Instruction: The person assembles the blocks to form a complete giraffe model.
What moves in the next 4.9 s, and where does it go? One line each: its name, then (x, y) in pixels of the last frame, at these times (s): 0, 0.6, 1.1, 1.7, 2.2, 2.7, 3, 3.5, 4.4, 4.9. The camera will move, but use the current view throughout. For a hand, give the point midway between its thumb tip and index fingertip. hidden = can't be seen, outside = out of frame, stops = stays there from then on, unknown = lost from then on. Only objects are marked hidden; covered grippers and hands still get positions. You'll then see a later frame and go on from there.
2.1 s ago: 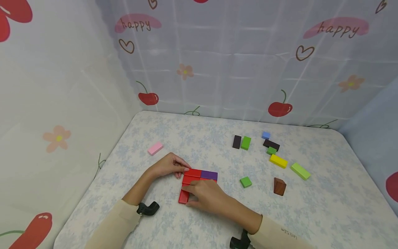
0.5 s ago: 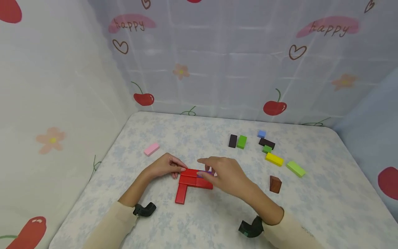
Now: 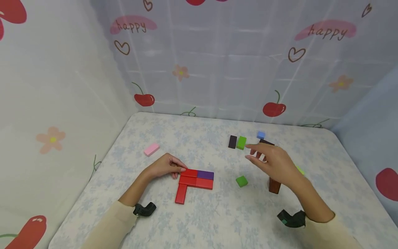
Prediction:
lime green rectangular block: (302, 171) (302, 171) (293, 169) (291, 170) (288, 169) (282, 168) (279, 167) (266, 172) (237, 188) (219, 202)
right hand: (248, 154) (290, 160) (297, 169) (294, 173) (291, 171) (286, 171) (283, 170) (269, 175) (239, 191) (221, 203)

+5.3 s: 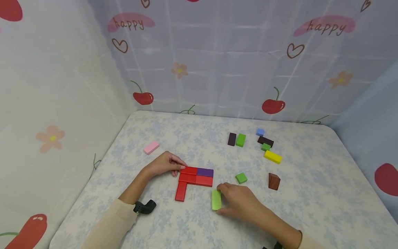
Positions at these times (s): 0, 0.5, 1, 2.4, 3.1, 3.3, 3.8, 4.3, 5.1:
lime green rectangular block: (216, 200) (213, 199) (210, 195) (208, 193) stops
small green square block: (241, 178) (241, 178) (241, 178) (241, 178) (241, 178) (241, 178) (241, 178) (236, 175) (212, 189)
right hand: (218, 201) (217, 205) (213, 202) (213, 197) (237, 171) (241, 173) (243, 178) (238, 177) (214, 193)

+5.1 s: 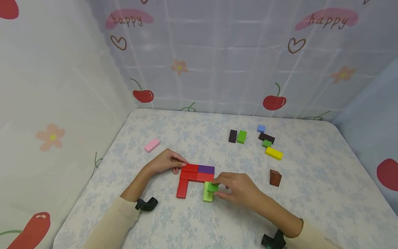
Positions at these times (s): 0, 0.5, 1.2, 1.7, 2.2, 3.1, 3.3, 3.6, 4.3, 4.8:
small green square block: (213, 187) (194, 201) (186, 206) (184, 206) (180, 203) stops
right hand: (215, 190) (196, 205) (189, 210) (190, 211) (185, 209) (187, 205) (192, 201) (211, 184) (249, 155) (264, 147)

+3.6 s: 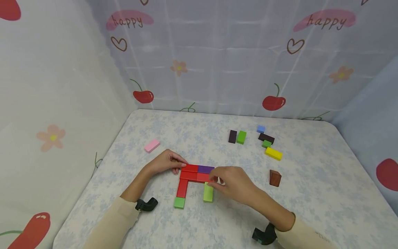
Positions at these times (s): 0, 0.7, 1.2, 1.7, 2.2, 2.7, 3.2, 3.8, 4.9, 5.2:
small green square block: (266, 144) (266, 144) (266, 144) (266, 144) (261, 148) (257, 149) (257, 149) (256, 150) (223, 176) (211, 202)
right hand: (210, 184) (249, 156) (264, 147) (266, 148) (264, 150) (260, 153) (260, 152) (260, 152) (226, 179) (214, 204)

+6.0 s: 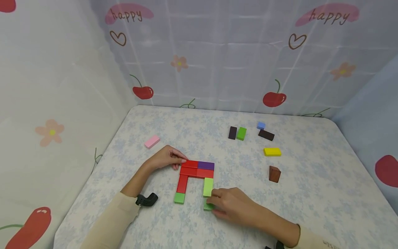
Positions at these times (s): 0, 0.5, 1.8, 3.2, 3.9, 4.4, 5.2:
green rectangular block: (241, 133) (241, 133) (241, 133) (242, 134) (241, 135) (241, 135) (229, 154)
right hand: (211, 208) (211, 205) (208, 206) (246, 133) (243, 135) (243, 136) (232, 154)

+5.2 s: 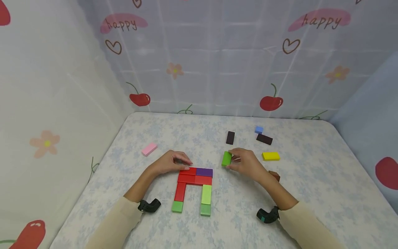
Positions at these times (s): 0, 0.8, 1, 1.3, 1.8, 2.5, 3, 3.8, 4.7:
green rectangular block: (226, 159) (219, 174) stops
right hand: (230, 159) (221, 178) (219, 178) (219, 179) (219, 180) (219, 180) (219, 179) (260, 146) (270, 156)

